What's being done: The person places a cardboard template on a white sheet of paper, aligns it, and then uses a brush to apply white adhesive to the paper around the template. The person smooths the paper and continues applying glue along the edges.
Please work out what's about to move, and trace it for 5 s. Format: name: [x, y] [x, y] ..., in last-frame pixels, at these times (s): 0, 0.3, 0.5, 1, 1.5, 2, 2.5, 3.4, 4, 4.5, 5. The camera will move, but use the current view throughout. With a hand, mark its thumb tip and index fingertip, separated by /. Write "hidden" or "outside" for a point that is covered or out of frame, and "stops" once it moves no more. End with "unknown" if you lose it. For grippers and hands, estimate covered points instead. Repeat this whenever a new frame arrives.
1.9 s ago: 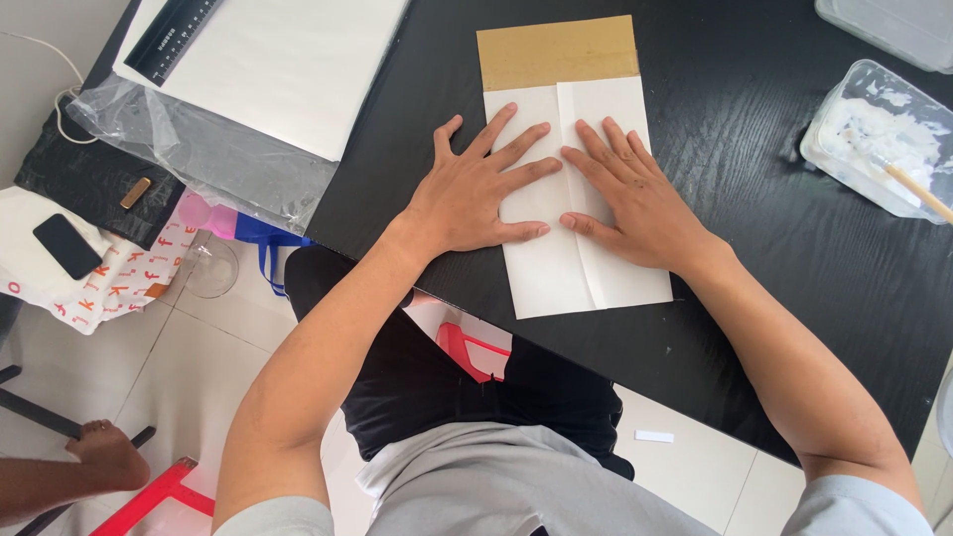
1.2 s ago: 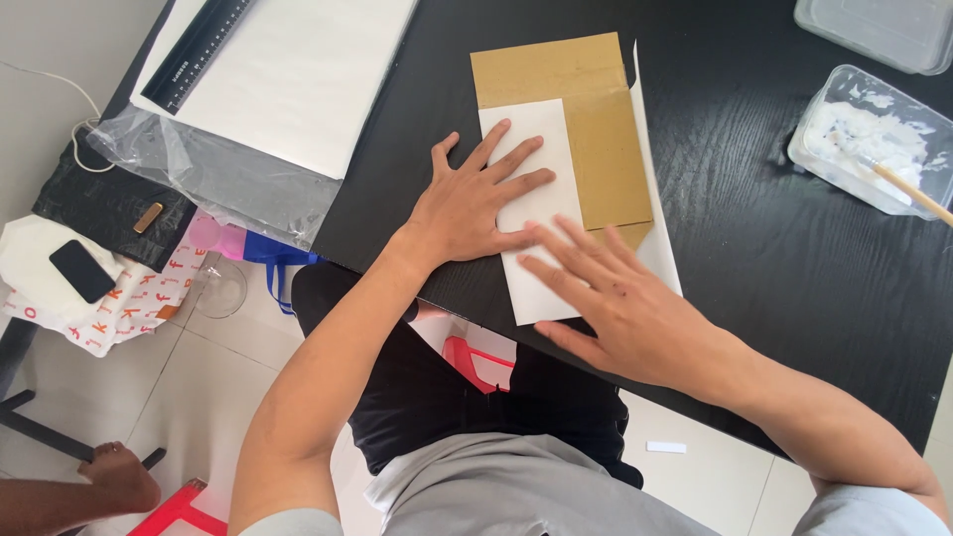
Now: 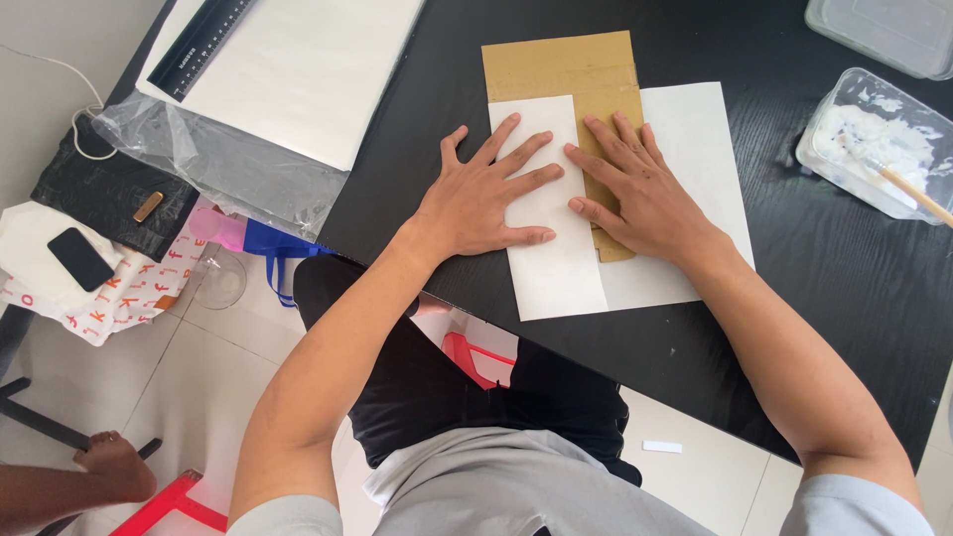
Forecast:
left hand: [555, 234]/[566, 170] [543, 202]/[556, 164] [504, 198]/[517, 153] [492, 307]/[521, 248] [493, 334]/[526, 283] [491, 400]/[523, 358] [439, 162]/[491, 133] [466, 232]/[527, 235] [464, 330]/[522, 341] [512, 208]/[539, 194] [540, 216]/[568, 182]
right hand: [563, 203]/[564, 155] [564, 204]/[564, 155] [576, 206]/[566, 148] [576, 205]/[565, 149] [576, 207]/[566, 149] [576, 206]/[566, 149] [578, 206]/[567, 150] [578, 206]/[566, 151] [578, 204]/[566, 153] [582, 203]/[568, 152] [578, 195]/[566, 161]

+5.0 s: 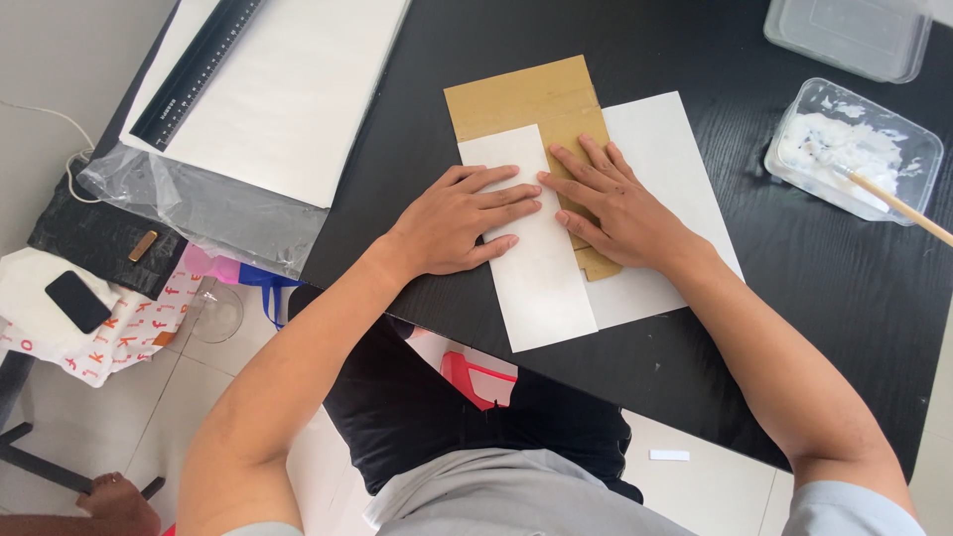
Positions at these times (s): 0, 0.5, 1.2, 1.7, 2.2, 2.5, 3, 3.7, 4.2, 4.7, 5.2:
brown cardboard template: [554, 137] [550, 151] [549, 166] [546, 168] [506, 119] [509, 117] [509, 117] [511, 119] [511, 122] [506, 124] [497, 131]
folded white paper sheet: [569, 226] [569, 241] [568, 240] [563, 237] [554, 242] [556, 240] [555, 238] [556, 237] [554, 235] [549, 240] [546, 244]
left hand: [516, 238]/[542, 203] [515, 250]/[539, 217] [517, 250]/[535, 220] [518, 255]/[534, 217] [516, 243]/[537, 219] [514, 243]/[536, 220] [516, 240]/[530, 227] [510, 240]/[534, 218] [511, 240]/[537, 217] [508, 244]/[531, 221] [502, 249]/[525, 226]
right hand: [553, 215]/[540, 182] [560, 224]/[532, 193] [640, 171]/[672, 104] [674, 188]/[697, 154] [550, 245]/[562, 247] [543, 250]/[553, 254] [570, 214]/[563, 201] [617, 218]/[643, 146] [639, 292]/[675, 192] [659, 337]/[704, 216] [585, 149]/[631, 98]

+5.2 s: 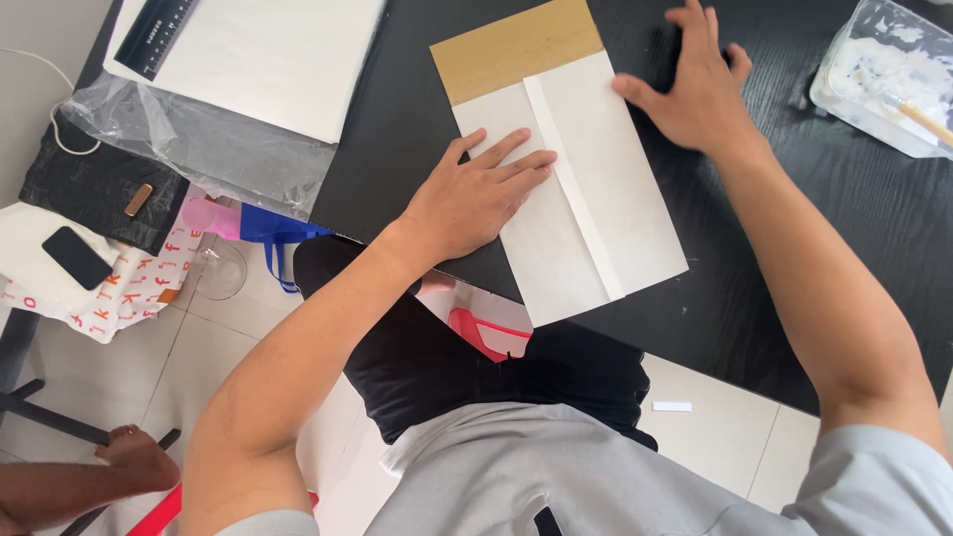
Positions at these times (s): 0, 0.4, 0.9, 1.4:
right hand: [616, 79]/[669, 19] [624, 120]/[675, 44] [655, 236]/[685, 139] [662, 283]/[674, 184]

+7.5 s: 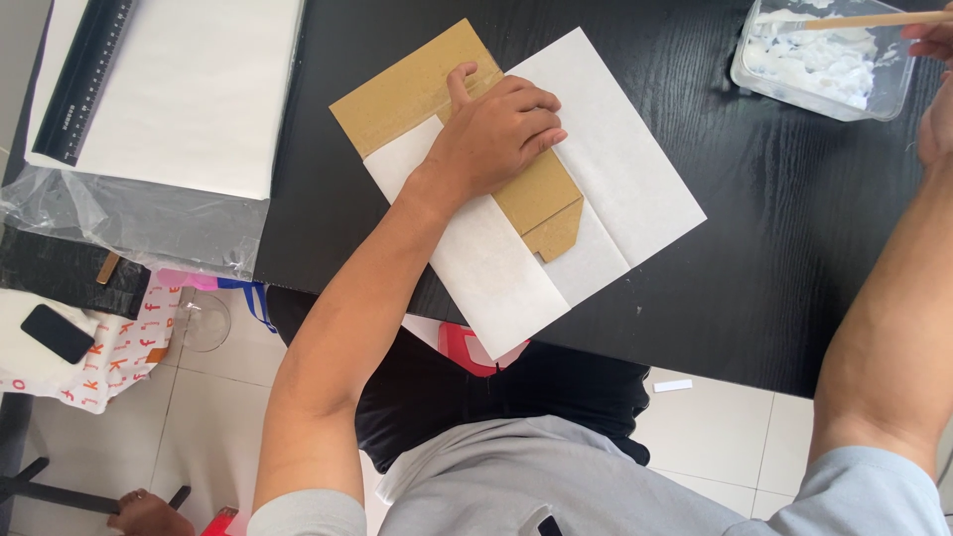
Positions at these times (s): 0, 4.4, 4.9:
left hand: [559, 128]/[553, 135] [533, 103]/[531, 110] [541, 107]/[544, 109]

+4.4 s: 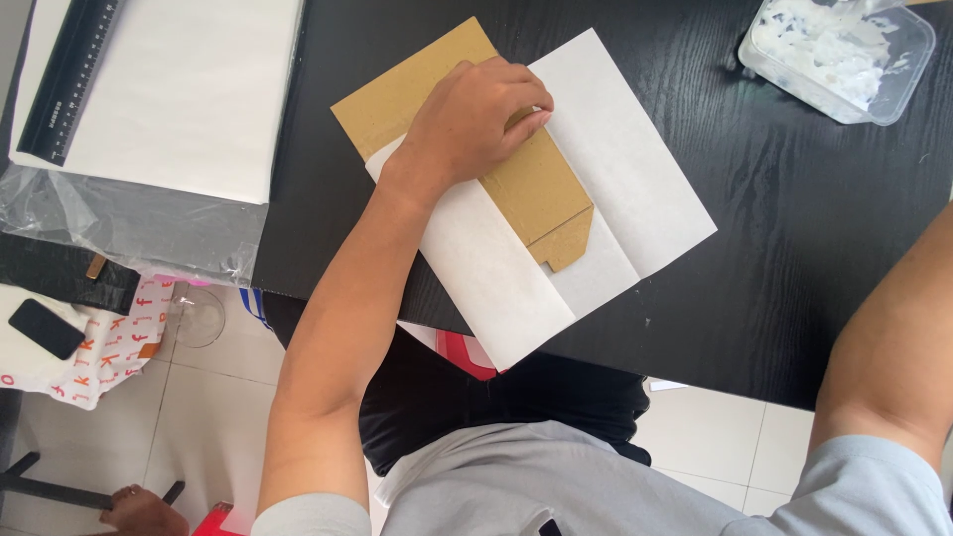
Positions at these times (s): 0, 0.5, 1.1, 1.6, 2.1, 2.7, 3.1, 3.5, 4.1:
wooden glue brush: hidden hidden [850, 25] [810, 77] [784, 93] [764, 92] [756, 92] [764, 90] [769, 90]
left hand: [543, 111]/[541, 117] [551, 113]/[554, 115] [559, 119]/[565, 121] [560, 112]/[566, 109] [559, 113]/[567, 97] [560, 114]/[570, 94] [560, 114]/[570, 94] [563, 112]/[568, 95] [568, 110]/[578, 95]

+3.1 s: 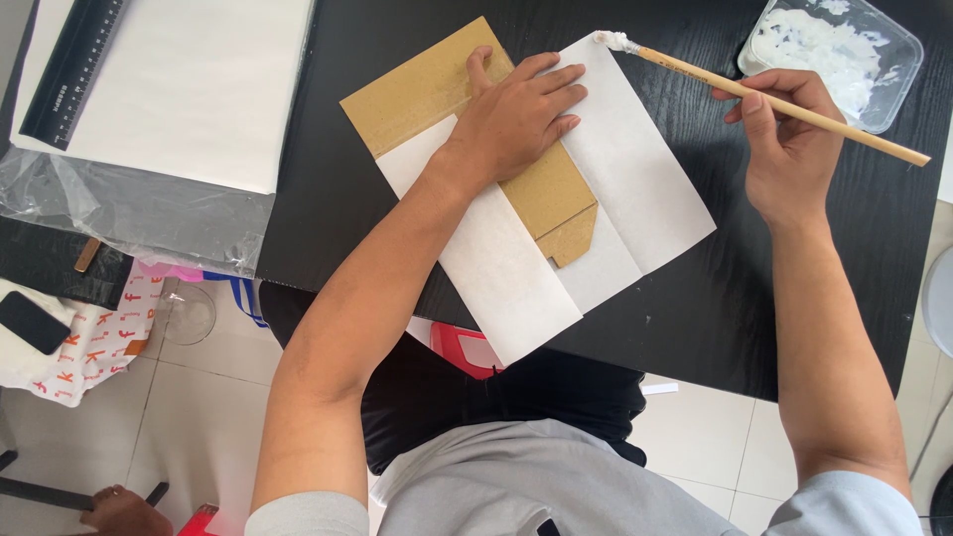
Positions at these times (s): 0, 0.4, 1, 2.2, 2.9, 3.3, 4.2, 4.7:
wooden glue brush: [765, 98] [773, 97] [778, 96] [782, 145] [793, 174] [836, 217] [864, 279] [870, 271]
right hand: [746, 87]/[746, 84] [759, 84]/[757, 83] [765, 84]/[764, 84] [758, 134]/[764, 129] [771, 164]/[779, 158] [885, 232]/[876, 224] [915, 287]/[898, 279] [932, 286]/[909, 277]

